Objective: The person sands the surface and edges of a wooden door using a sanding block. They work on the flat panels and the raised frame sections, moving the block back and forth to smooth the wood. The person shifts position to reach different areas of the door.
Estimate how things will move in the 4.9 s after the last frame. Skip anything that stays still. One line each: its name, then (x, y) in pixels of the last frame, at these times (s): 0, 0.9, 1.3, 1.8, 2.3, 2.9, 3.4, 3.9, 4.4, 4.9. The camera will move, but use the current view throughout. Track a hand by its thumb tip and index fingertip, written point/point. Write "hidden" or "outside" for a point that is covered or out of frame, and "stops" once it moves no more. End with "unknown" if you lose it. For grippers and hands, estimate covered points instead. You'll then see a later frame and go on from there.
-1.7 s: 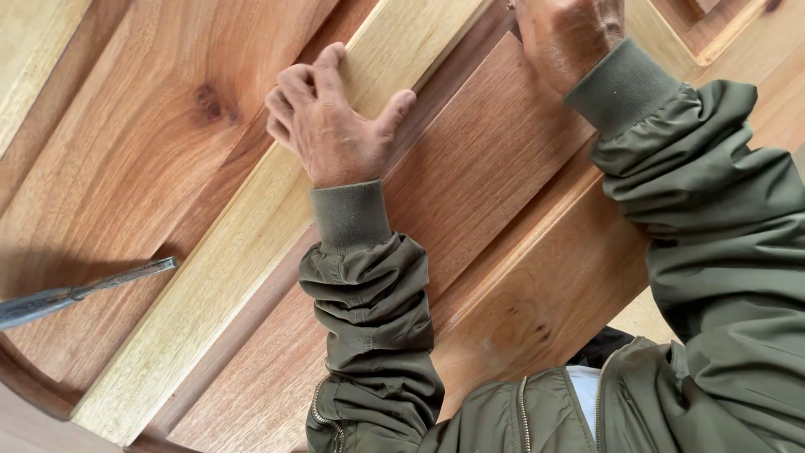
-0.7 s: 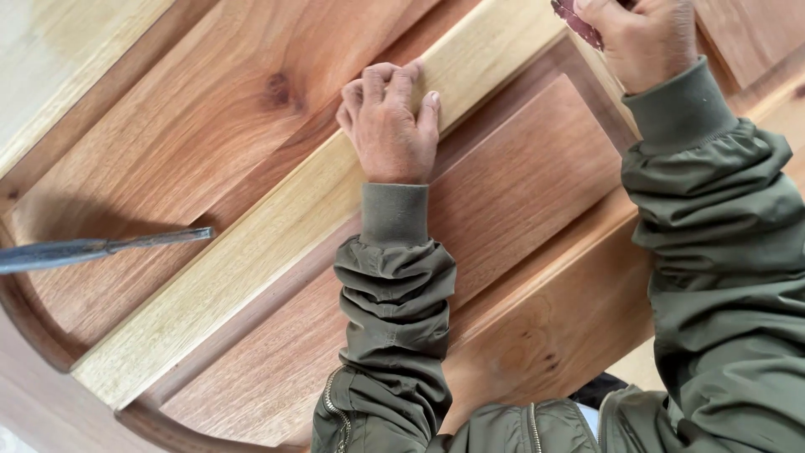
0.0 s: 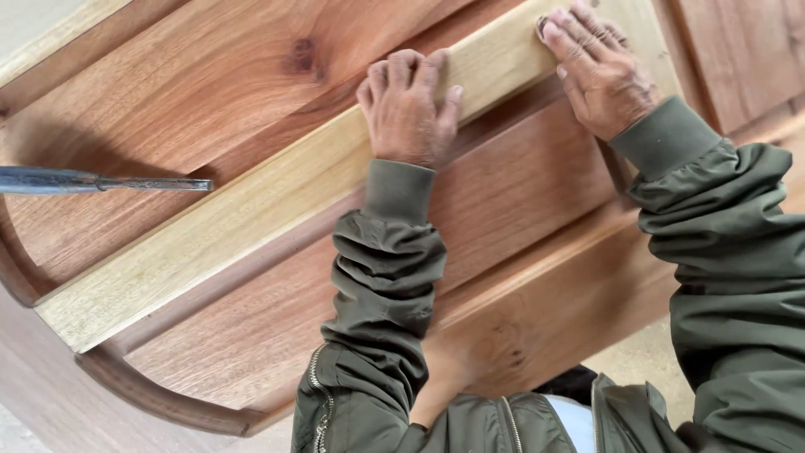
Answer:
folded piece of sandpaper: (545, 28) (667, 194) (634, 208) (606, 212) (601, 214) (562, 258) (517, 288) (402, 345) (393, 351) (592, 234)
left hand: (458, 94)/(442, 55) (654, 243)/(619, 218) (412, 355)/(370, 366) (323, 419)/outside (304, 421)/outside (305, 421)/outside (307, 421)/outside (303, 427)/outside (299, 433)/outside (297, 429)/outside
right hand: (564, 69)/(549, 32) (698, 206)/(684, 193) (666, 211)/(642, 209) (624, 204)/(606, 206) (587, 216)/(609, 212) (565, 248)/(560, 254) (523, 279)/(511, 280) (421, 323)/(414, 337) (407, 339)/(402, 344) (602, 228)/(586, 233)

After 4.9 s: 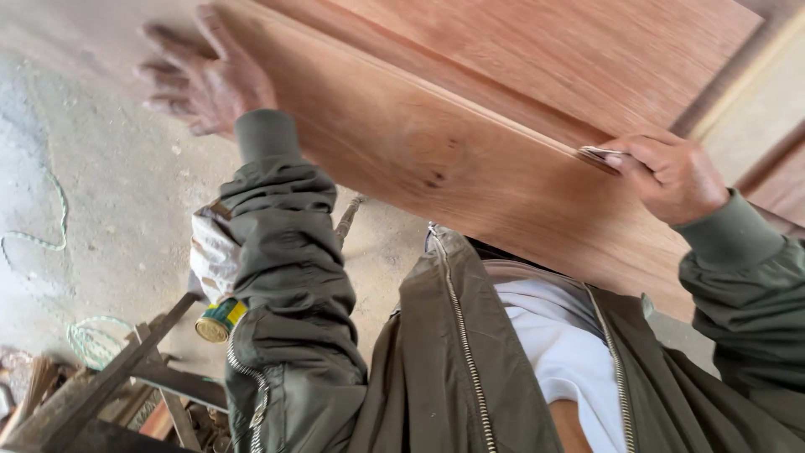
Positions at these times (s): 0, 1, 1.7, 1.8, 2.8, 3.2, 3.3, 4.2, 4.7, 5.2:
folded piece of sandpaper: (600, 155) (566, 139) (408, 74) (355, 50) (418, 77) (354, 52) (460, 99) (444, 98) (366, 59) (337, 56)
right hand: (613, 157)/(597, 151) (566, 138)/(562, 134) (423, 74)/(417, 75) (378, 57)/(375, 58) (420, 74)/(413, 75) (361, 51)/(367, 57) (461, 98)/(454, 92) (459, 99)/(453, 91) (389, 68)/(377, 64) (379, 68)/(344, 62)

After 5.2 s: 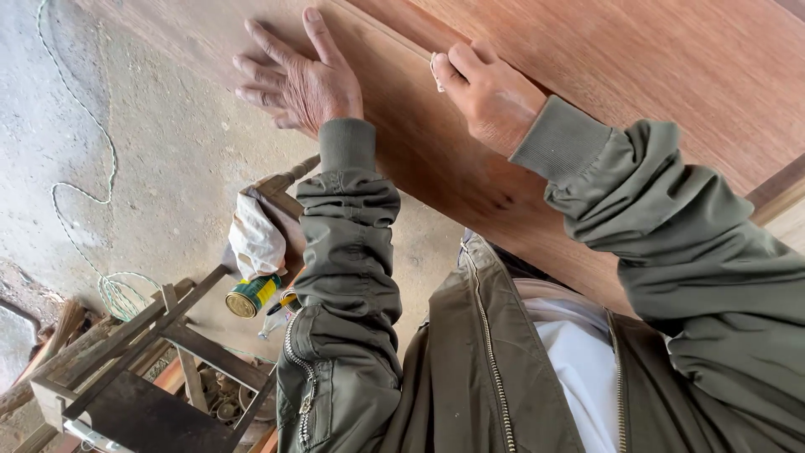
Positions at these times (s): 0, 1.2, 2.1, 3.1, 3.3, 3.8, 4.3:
folded piece of sandpaper: (436, 70) (587, 156) (661, 202) (726, 226) (722, 222) (663, 196) (700, 211)
left hand: (304, 15)/(240, 26) (320, 3)/(247, 23) stops
right hand: (476, 87)/(443, 77) (600, 179)/(605, 150) (679, 224)/(674, 199) (740, 236)/(733, 230) (736, 227)/(720, 215) (689, 201)/(687, 205) (711, 213)/(704, 208)

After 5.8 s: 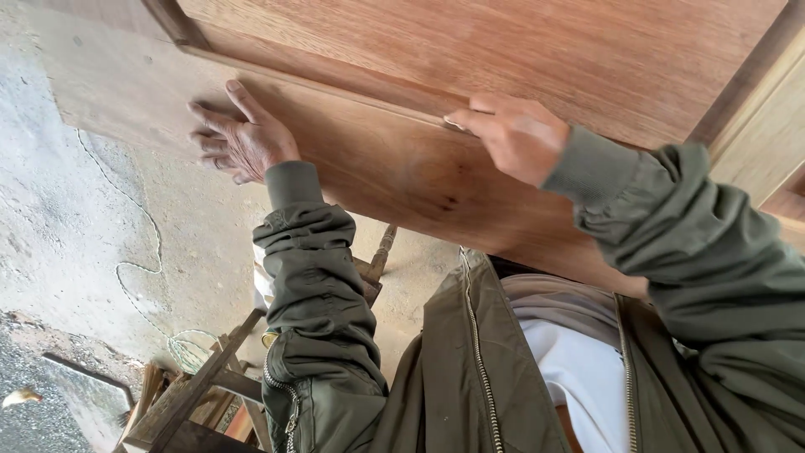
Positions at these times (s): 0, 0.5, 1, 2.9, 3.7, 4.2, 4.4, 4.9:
folded piece of sandpaper: (453, 121) (422, 113) (638, 181) (206, 54) (686, 175) (498, 129) (500, 142) (651, 183)
left hand: (226, 82)/(182, 106) (223, 86)/(182, 109) (226, 82)/(180, 109) (141, 110)/(109, 90) (539, 209)/(552, 171) (506, 138)/(504, 134) (499, 144)/(492, 145) (639, 178)/(633, 174)
right hand: (493, 115)/(471, 118) (452, 116)/(438, 123) (662, 183)/(632, 166) (247, 63)/(225, 66) (673, 189)/(678, 189) (615, 270)/(611, 286) (552, 292)/(546, 299) (558, 310)/(552, 314)

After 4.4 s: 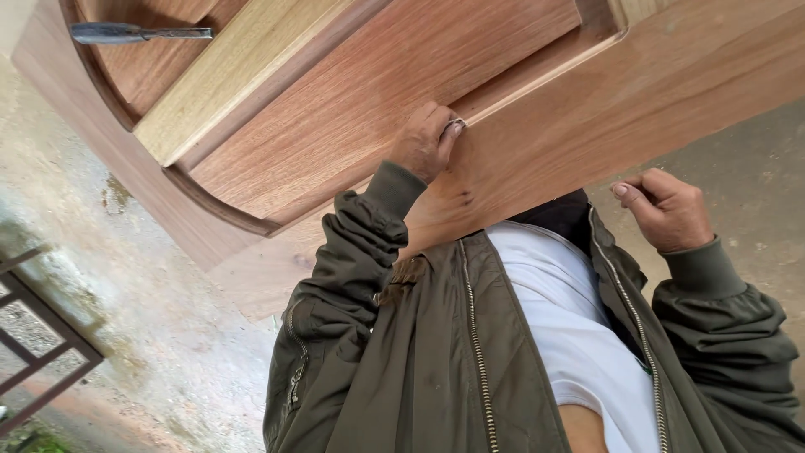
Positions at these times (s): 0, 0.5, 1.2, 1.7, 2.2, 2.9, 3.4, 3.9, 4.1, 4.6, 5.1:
folded piece of sandpaper: (454, 125) (607, 38) (576, 52) (499, 83) (521, 72) (604, 21) (598, 23) (585, 26) (596, 13) (595, 27) (521, 65)
left hand: (454, 126)/(452, 131) (592, 45)/(587, 47) (574, 55)/(567, 57) (507, 79)/(488, 86) (536, 62)/(507, 74) (601, 29)/(580, 30) (597, 23)/(578, 30) (594, 20)/(573, 31) (599, 12)/(577, 22) (603, 23)/(583, 28) (536, 59)/(514, 72)
right hand: (619, 187)/(621, 196) (637, 196)/(637, 204) (742, 10)/outside (738, 13)/outside (742, 10)/outside (748, 9)/outside (748, 7)/outside (748, 4)/outside (748, 6)/outside (747, 10)/outside (749, 12)/outside

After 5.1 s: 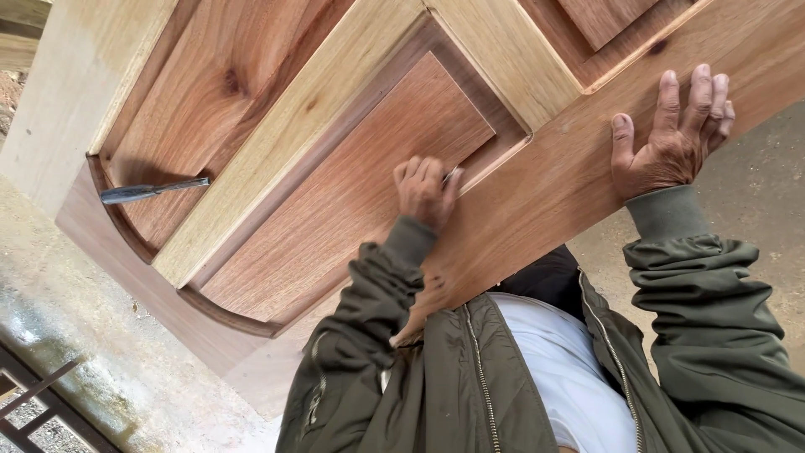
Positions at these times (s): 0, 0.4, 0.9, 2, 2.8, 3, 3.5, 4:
folded piece of sandpaper: (450, 175) (443, 182) (454, 177) (447, 181) (434, 199) (432, 200) (460, 180) (468, 176)
left hand: (462, 169)/(446, 181) (457, 174)/(440, 185) (470, 172)/(448, 180) (449, 177)/(441, 185) (424, 210)/(434, 200) (424, 212)/(430, 201) (450, 181)/(462, 175) (460, 173)/(469, 169)

